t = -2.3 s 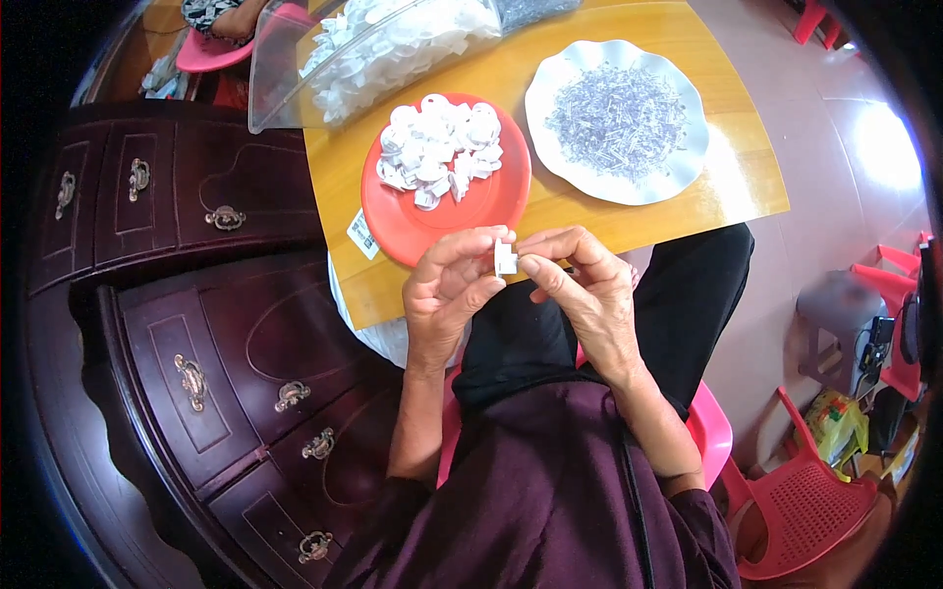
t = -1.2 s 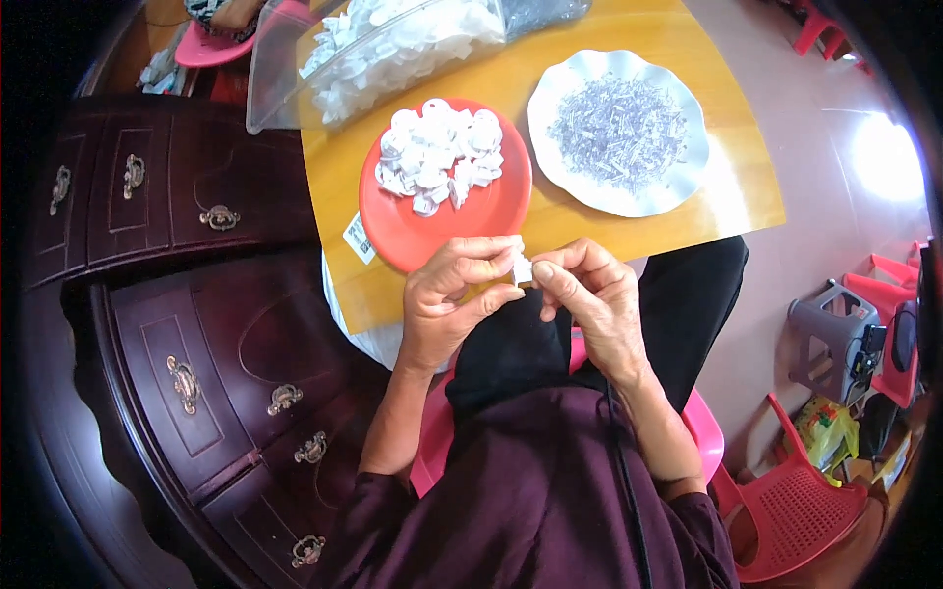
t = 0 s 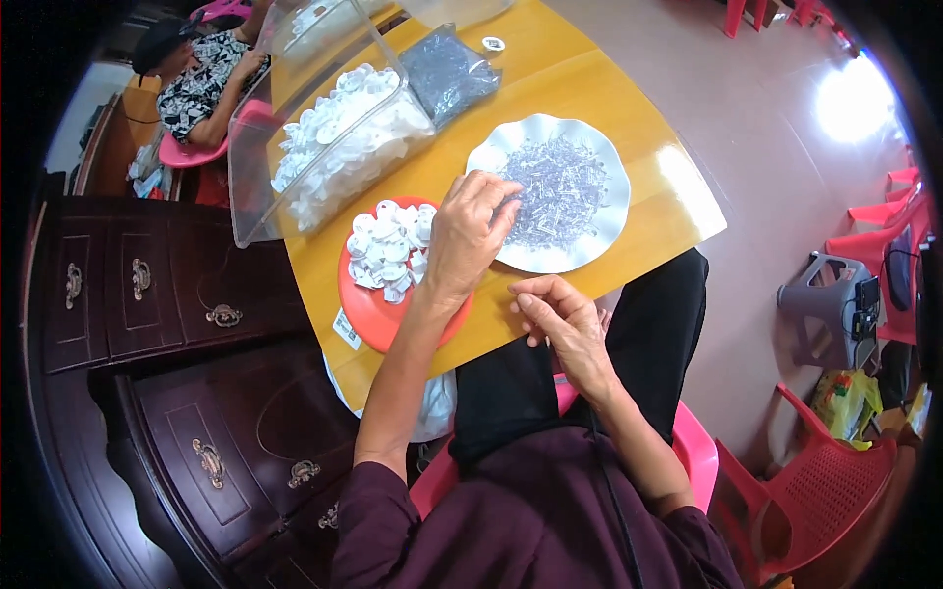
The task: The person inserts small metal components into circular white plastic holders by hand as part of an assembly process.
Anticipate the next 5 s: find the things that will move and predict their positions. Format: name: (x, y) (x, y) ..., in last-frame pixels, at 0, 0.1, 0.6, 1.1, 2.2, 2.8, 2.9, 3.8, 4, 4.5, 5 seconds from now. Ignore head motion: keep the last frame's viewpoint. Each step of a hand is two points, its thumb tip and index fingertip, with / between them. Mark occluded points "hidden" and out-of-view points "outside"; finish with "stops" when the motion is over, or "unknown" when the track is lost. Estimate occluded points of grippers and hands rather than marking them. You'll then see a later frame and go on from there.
round white plastic holder: (419, 277) (419, 277) (419, 277) (419, 277) (419, 277) (419, 277) (419, 277) (421, 286) (415, 307) (430, 338) (436, 328)
small clear component with metal leads: hidden hidden (508, 200) (502, 195) (466, 325) (451, 341) (453, 339) (476, 316) (475, 318) (445, 336) (453, 327)
left hand: (517, 209)/(518, 190) (517, 206)/(516, 190) (509, 207)/(505, 199) (502, 202)/(497, 193) (458, 330)/(457, 321) (441, 346)/(437, 338) (437, 344)/(435, 335) (417, 296)/(410, 291) (402, 319)/(406, 312) (405, 332)/(415, 326) (412, 334)/(426, 301)
right hand: (527, 297)/(515, 289) (527, 297)/(515, 289) (526, 296)/(513, 291) (526, 295)/(513, 290) (471, 320)/(466, 319) (462, 340)/(457, 332) (465, 339)/(458, 329) (490, 319)/(489, 317) (483, 320)/(483, 317) (457, 336)/(457, 328) (464, 332)/(464, 325)

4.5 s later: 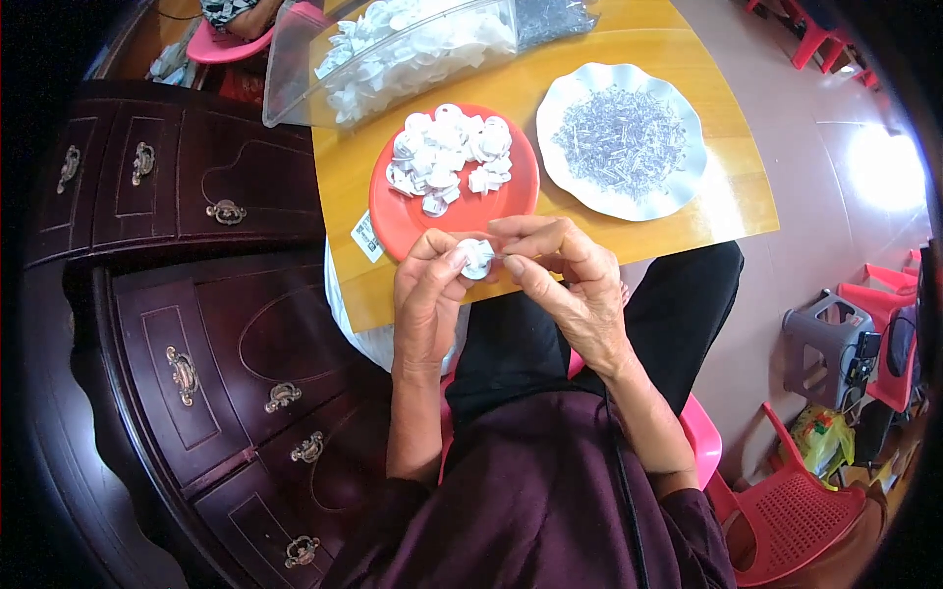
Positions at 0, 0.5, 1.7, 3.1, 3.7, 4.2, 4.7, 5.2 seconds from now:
round white plastic holder: (474, 258) (486, 248) (487, 255) (543, 243) hidden hidden hidden hidden
small clear component with metal leads: (498, 256) (507, 249) (507, 259) (553, 249) hidden hidden hidden hidden
small clear component with metal leads: hidden hidden hidden hidden hidden (582, 132) (567, 226) (520, 280)
left hand: (448, 245)/(459, 241) (458, 248)/(478, 216) (470, 268)/(482, 224) (535, 264)/(534, 228) (502, 87)/(504, 55) (575, 137)/(572, 129) (544, 229)/(553, 215) (495, 277)/(503, 255)
right hand: (513, 259)/(513, 251) (520, 257)/(518, 250) (519, 268)/(522, 260) (560, 250)/(560, 250) (588, 225)/(580, 217) (593, 228)/(581, 221) (591, 223)/(567, 229) (537, 274)/(530, 282)

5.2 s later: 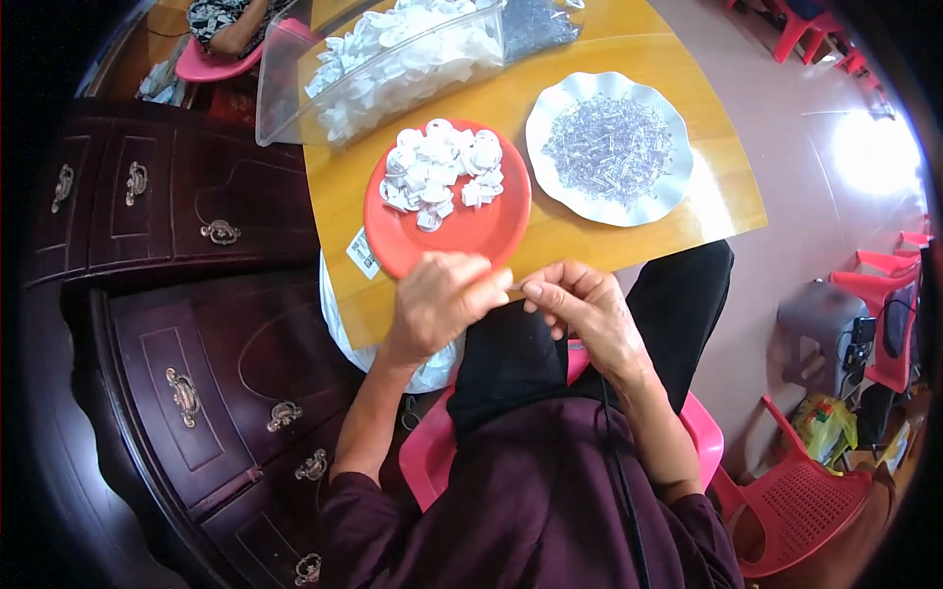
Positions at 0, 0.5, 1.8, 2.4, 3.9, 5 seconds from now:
round white plastic holder: (471, 194) (471, 194) (495, 261) (500, 262) (519, 266) (525, 280)
small clear component with metal leads: (516, 289) (534, 271) (518, 267) (520, 268) (537, 262) (537, 276)
left hand: (492, 287)/(499, 265) (471, 210)/(458, 191) (505, 281)/(485, 229) (510, 282)/(495, 236) (526, 283)/(524, 246) (527, 306)/(519, 268)
right hand: (533, 283)/(526, 290) (550, 269)/(541, 276) (531, 275)/(529, 270) (531, 274)/(531, 269) (553, 266)/(549, 262) (550, 274)/(545, 278)

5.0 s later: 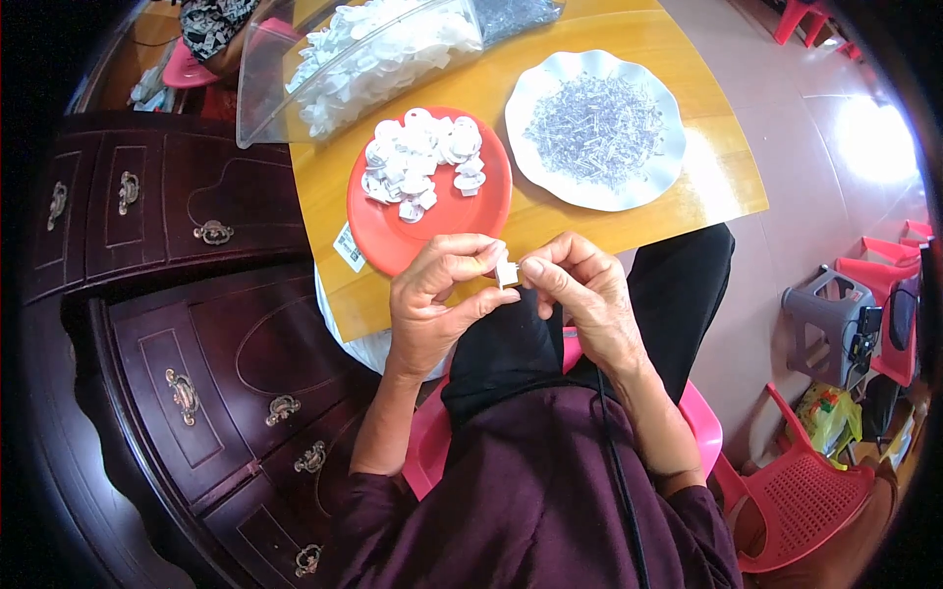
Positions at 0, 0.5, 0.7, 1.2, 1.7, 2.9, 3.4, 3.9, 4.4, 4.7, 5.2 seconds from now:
round white plastic holder: (505, 271) (516, 249) (499, 172) hidden hidden hidden hidden hidden hidden hidden hidden
round white plastic holder: hidden hidden hidden hidden hidden hidden hidden hidden (420, 187) (420, 187) (429, 219)
small clear component with metal leads: hidden hidden hidden hidden (592, 100) (582, 160) (590, 164) (549, 198) (503, 235) (502, 241) (485, 246)
left hand: (510, 297)/(499, 258) (519, 272)/(510, 243) (489, 183)/(489, 156) (420, 49)/(422, 14) (588, 108)/(584, 94) (569, 129)/(565, 114) (565, 141)/(571, 130) (530, 199)/(533, 188) (465, 224)/(466, 219) (427, 176)/(424, 161) (425, 238)/(423, 219)
right hand: (532, 264)/(528, 268) (536, 248)/(532, 253) (550, 218)/(533, 214) (555, 222)/(542, 228) (541, 229)/(530, 234) (596, 172)/(591, 163) (603, 175)/(594, 175) (561, 209)/(555, 203) (517, 242)/(512, 243) (513, 243)/(510, 246) (496, 255)/(494, 249)

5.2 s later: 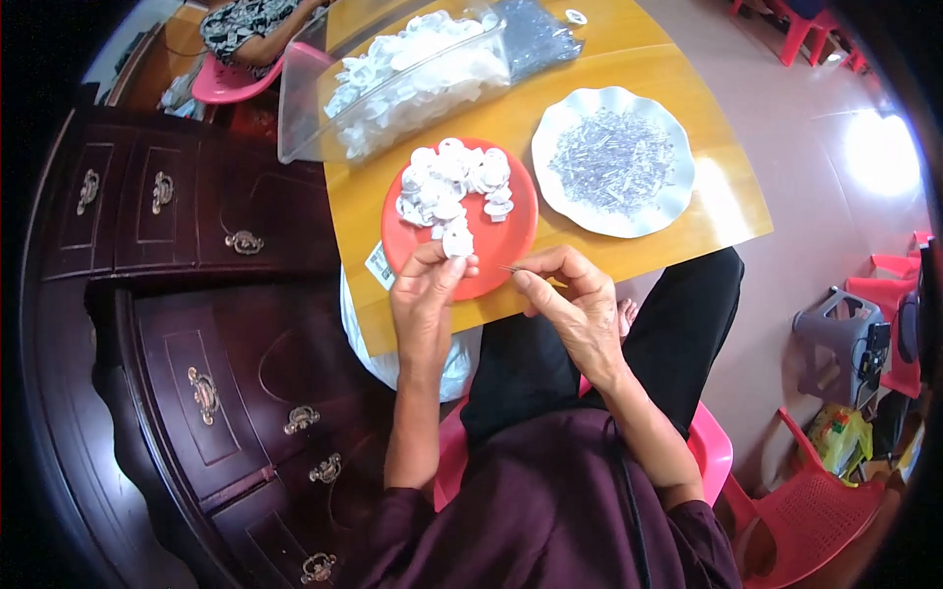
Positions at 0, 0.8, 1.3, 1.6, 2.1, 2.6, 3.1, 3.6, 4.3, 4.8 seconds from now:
round white plastic holder: (458, 243) (473, 272) (478, 272) (488, 278) (501, 288) (513, 292) (481, 144) hidden hidden hidden
small clear component with metal leads: (510, 269) (493, 279) (497, 279) (502, 282) (515, 289) hidden hidden hidden hidden hidden
small clear component with metal leads: hidden hidden hidden hidden hidden hidden hidden hidden (571, 166) (584, 187)
left hand: (453, 260)/(452, 243) (460, 286)/(470, 269) (474, 288)/(475, 276) (487, 300)/(480, 289) (504, 312)/(486, 276) (516, 317)/(508, 284) (475, 164)/(468, 135) (482, 110)/(487, 84) (563, 170)/(559, 163) (570, 188)/(568, 181)
right hand: (520, 278)/(518, 272) (507, 288)/(504, 279) (509, 287)/(510, 279) (512, 290)/(513, 281) (528, 293)/(526, 284) (533, 295)/(530, 291) (556, 245)/(547, 237) (549, 250)/(540, 241) (548, 254)/(537, 248) (593, 220)/(592, 199)

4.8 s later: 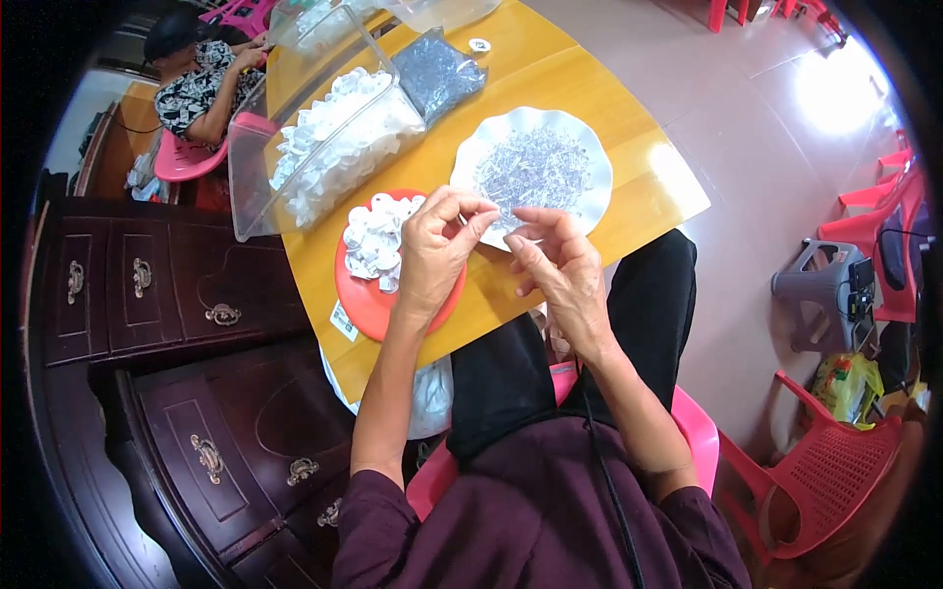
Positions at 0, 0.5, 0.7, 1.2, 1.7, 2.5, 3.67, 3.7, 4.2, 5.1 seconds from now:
round white plastic holder: (433, 251) (433, 251) (433, 251) (433, 251) (430, 254) (418, 316) (426, 320) (426, 320) (436, 329) (458, 331)
small clear component with metal leads: (504, 214) (466, 270) (449, 281) (450, 309) (467, 299) (434, 319) (441, 322) (441, 322) (450, 328) hidden
left hand: (491, 218)/(488, 211) (443, 269)/(453, 264) (409, 280)/(436, 279) (437, 310)/(438, 306) (429, 270)/(425, 260) (409, 334)/(416, 312) (429, 336)/(423, 326) (429, 336)/(423, 327) (448, 353)/(424, 333) (468, 354)/(451, 328)
right hand: (515, 244)/(514, 223) (476, 274)/(475, 271) (463, 280)/(461, 281) (461, 307)/(458, 306) (481, 300)/(479, 300) (446, 325)/(445, 318) (449, 327)/(450, 321) (449, 327)/(451, 321) (458, 333)/(461, 325) (479, 335)/(481, 334)

